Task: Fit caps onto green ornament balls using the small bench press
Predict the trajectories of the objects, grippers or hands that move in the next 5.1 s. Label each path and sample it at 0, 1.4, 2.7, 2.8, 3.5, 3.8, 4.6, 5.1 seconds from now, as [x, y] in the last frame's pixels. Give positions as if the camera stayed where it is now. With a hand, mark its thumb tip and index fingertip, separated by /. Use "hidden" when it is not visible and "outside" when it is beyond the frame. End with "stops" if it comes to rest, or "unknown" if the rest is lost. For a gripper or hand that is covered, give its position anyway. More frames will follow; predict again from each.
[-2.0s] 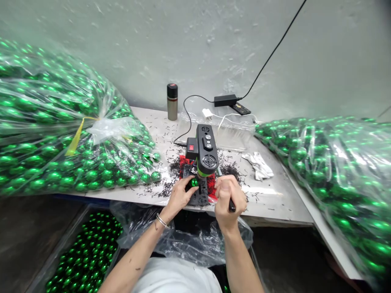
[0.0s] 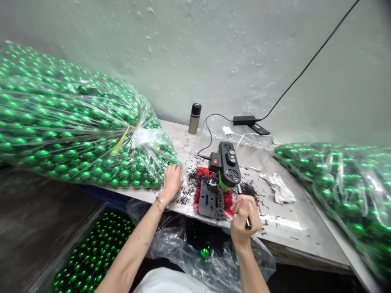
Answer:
black-handled press lever: [247, 222] [252, 221] [249, 224] [248, 223] [242, 226] [238, 228] [252, 224] [247, 224]
green ornament ball: hidden [211, 195] [212, 197] [213, 197] [213, 198] [213, 199] [214, 228] hidden
left hand: [181, 171]/[184, 170] [212, 198]/[212, 190] [214, 201]/[212, 191] [214, 200]/[212, 191] [213, 202]/[212, 194] [213, 202]/[212, 194] [211, 226]/[211, 207] [178, 168]/[179, 165]
right hand: [243, 203]/[235, 214] [244, 201]/[238, 213] [242, 204]/[235, 214] [241, 204]/[235, 214] [237, 209]/[231, 217] [236, 214]/[227, 218] [245, 201]/[240, 216] [241, 205]/[235, 217]

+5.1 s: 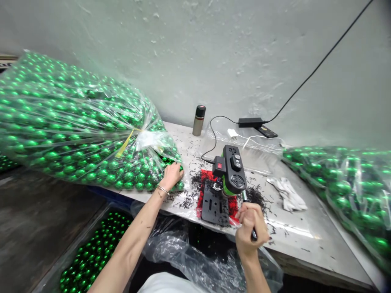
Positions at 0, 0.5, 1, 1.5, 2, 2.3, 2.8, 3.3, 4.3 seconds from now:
black-handled press lever: [253, 234] [252, 234] [252, 234] [246, 236] [239, 235] [254, 233] [253, 233] [251, 234] [250, 235]
green ornament ball: hidden [202, 196] [213, 203] [217, 203] [217, 202] [216, 202] hidden hidden hidden
green ornament ball: hidden hidden hidden hidden hidden hidden hidden [183, 167] [221, 202]
left hand: [181, 171]/[182, 168] [206, 197]/[205, 189] [215, 207]/[216, 198] [220, 208]/[218, 198] [220, 208]/[217, 198] [220, 208]/[217, 198] [180, 171]/[183, 173] [185, 167]/[181, 162] [219, 205]/[216, 198]
right hand: [247, 212]/[240, 225] [246, 213]/[238, 225] [245, 212]/[238, 224] [240, 218]/[234, 226] [236, 221]/[228, 224] [249, 213]/[241, 223] [247, 212]/[240, 223] [245, 213]/[238, 224] [243, 214]/[237, 223]

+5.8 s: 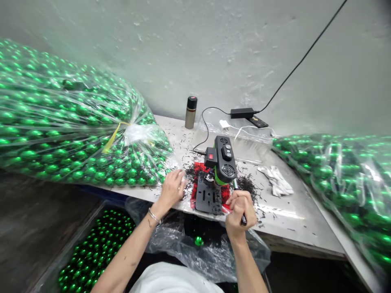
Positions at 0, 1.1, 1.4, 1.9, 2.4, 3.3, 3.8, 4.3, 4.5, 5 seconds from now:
black-handled press lever: [243, 218] [241, 220] [240, 219] [240, 220] [233, 223] [245, 217] [242, 220] stops
green ornament ball: hidden [199, 185] [207, 188] [212, 193] [212, 193] [203, 233] hidden hidden hidden hidden
green ornament ball: hidden [179, 178] [179, 178] [179, 178] [179, 178] [181, 176] [183, 175] [199, 185] [201, 186] [208, 192]
left hand: [185, 182]/[186, 175] [202, 186]/[199, 181] [208, 192]/[206, 183] [212, 196]/[210, 188] [213, 197]/[211, 189] [193, 190]/[194, 179] [187, 179]/[186, 171] [197, 181]/[199, 179] [201, 185]/[200, 181] [208, 196]/[209, 188]
right hand: [239, 199]/[230, 210] [235, 200]/[228, 212] [235, 200]/[227, 211] [235, 202]/[227, 211] [230, 210]/[222, 213] [239, 197]/[230, 206] [237, 200]/[228, 209] stops

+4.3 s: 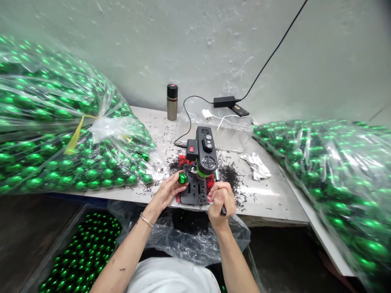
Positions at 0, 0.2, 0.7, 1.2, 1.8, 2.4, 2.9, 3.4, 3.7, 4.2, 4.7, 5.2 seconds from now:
black-handled press lever: [223, 209] [223, 210] [223, 210] [222, 210] [221, 210] [215, 211] [232, 204] [224, 209] [224, 209] [223, 208] [231, 202] [230, 205]
green ornament ball: [183, 178] [185, 179] [193, 184] [193, 184] [196, 185] [197, 184] [194, 191] [172, 237] hidden hidden hidden hidden
green ornament ball: hidden hidden hidden hidden hidden hidden hidden hidden [155, 163] [179, 178] [186, 179] [193, 184]
left hand: [181, 175]/[184, 172] [186, 178]/[185, 174] [193, 188]/[195, 179] [194, 187]/[195, 179] [198, 188]/[196, 180] [199, 189]/[196, 180] [196, 200]/[194, 185] [151, 167]/[150, 164] [160, 165]/[159, 158] [181, 177]/[179, 173] [189, 178]/[185, 174] [196, 188]/[193, 180]
right hand: [218, 191]/[210, 201] [218, 192]/[211, 201] [217, 192]/[211, 202] [217, 192]/[211, 202] [216, 194]/[210, 202] [212, 199]/[205, 204] [223, 185]/[217, 196] [220, 191]/[212, 201] [219, 191]/[211, 201] [218, 192]/[210, 201] [222, 182]/[216, 195] [222, 185]/[215, 197]

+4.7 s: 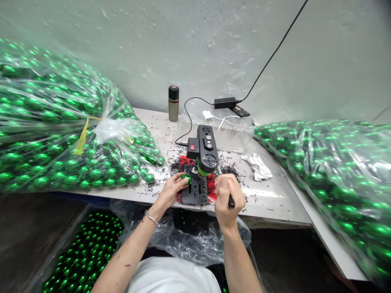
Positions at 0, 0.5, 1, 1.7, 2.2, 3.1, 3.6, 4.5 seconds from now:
black-handled press lever: [231, 201] [229, 203] [226, 207] [217, 210] [211, 210] [226, 207] stops
green ornament ball: [186, 179] [194, 185] [196, 186] [196, 185] [197, 186] hidden hidden hidden
green ornament ball: hidden hidden hidden hidden hidden hidden [160, 161] [191, 183]
left hand: [190, 178]/[186, 174] [197, 188]/[194, 181] [197, 189]/[197, 182] [200, 189]/[198, 182] [200, 188]/[198, 181] [162, 165]/[163, 158] [164, 164]/[162, 157] [194, 187]/[193, 179]
right hand: [222, 181]/[216, 194] [221, 184]/[215, 196] [219, 188]/[213, 200] [214, 199]/[207, 203] [210, 200]/[205, 203] [221, 188]/[213, 197] [221, 190]/[213, 200] [218, 190]/[211, 200]

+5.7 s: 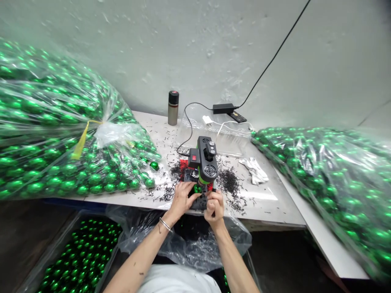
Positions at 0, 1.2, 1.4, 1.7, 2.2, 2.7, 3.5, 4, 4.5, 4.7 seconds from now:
black-handled press lever: [213, 213] [227, 211] stops
green ornament ball: [154, 166] [162, 165] [172, 175] [180, 181] [175, 179] [193, 183] [195, 187] stops
left hand: [199, 191]/[198, 183] [169, 168]/[165, 159] [177, 180]/[174, 167] [179, 179]/[181, 176] [174, 177]/[174, 168] [197, 187]/[194, 180] [196, 191]/[197, 181] [196, 190]/[197, 182] stops
right hand: [212, 203]/[207, 207] [222, 194]/[215, 204] [222, 194]/[214, 204] stops

